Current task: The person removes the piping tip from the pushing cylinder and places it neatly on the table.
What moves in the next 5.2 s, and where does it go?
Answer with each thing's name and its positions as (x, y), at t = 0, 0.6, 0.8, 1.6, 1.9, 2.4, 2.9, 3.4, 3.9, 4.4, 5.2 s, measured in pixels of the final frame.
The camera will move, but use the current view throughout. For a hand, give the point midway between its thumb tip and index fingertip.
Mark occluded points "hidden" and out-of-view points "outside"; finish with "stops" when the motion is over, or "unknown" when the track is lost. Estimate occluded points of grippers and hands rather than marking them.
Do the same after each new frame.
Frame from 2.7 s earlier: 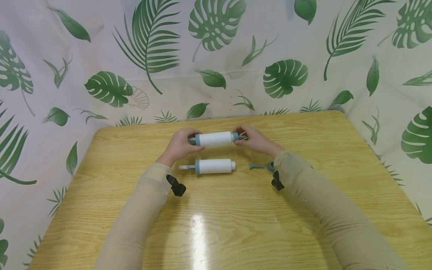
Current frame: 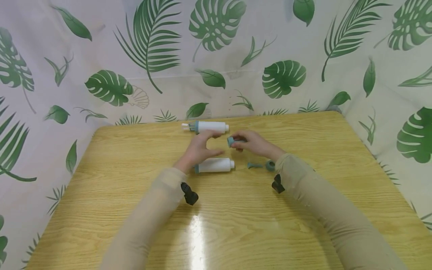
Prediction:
teal screw ring cap: (231, 141) (228, 143) (228, 143) (227, 143) (229, 144) (230, 143) (235, 141) (245, 134) (254, 126) (259, 133) (259, 133)
long teal piping tip: (238, 140) (236, 141) (236, 141) (235, 143) (231, 144) (225, 144) (225, 142) (226, 134) (235, 126) (239, 132) (246, 137)
left hand: (229, 142) (233, 144) (232, 144) (232, 144) (233, 144) (233, 143) (231, 142) (230, 135) (238, 127) (241, 131) (246, 133)
right hand: (236, 141) (234, 144) (234, 144) (243, 142) (240, 143) (237, 142) (240, 140) (249, 134) (258, 127) (263, 133) (261, 133)

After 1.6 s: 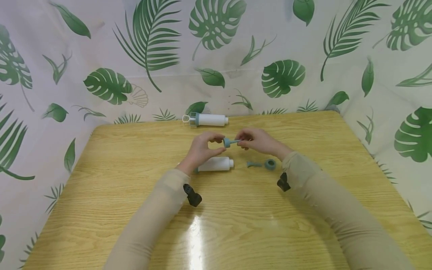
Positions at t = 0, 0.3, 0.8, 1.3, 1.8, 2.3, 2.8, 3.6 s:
teal screw ring cap: (227, 143) (228, 143) (229, 142) (234, 140) (244, 133) (254, 125) (258, 132) (258, 133)
long teal piping tip: (234, 142) (230, 143) (224, 143) (225, 141) (225, 133) (234, 125) (238, 131) (245, 136)
left hand: (231, 143) (233, 143) (233, 143) (230, 141) (230, 134) (237, 126) (240, 130) (245, 133)
right hand: (242, 141) (239, 142) (236, 141) (239, 139) (249, 133) (257, 126) (262, 132) (260, 132)

